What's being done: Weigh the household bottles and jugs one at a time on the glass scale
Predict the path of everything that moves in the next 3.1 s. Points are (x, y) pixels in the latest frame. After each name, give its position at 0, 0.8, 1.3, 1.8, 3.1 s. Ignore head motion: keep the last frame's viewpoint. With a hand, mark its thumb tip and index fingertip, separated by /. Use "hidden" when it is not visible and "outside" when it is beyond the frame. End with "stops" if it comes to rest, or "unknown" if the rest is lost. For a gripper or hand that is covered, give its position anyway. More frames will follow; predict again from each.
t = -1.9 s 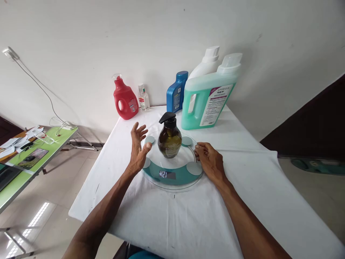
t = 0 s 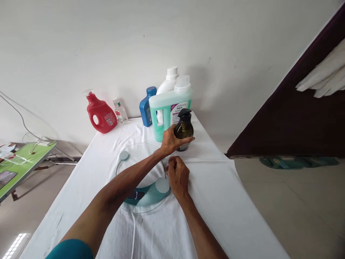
small clear bottle with white cap: (120, 112) (120, 112) (124, 110) (122, 120) (143, 155)
left hand: (195, 138)/(180, 133) (132, 123)/(123, 119) (128, 113)/(121, 113) (127, 121)/(119, 120) (101, 147)/(115, 152)

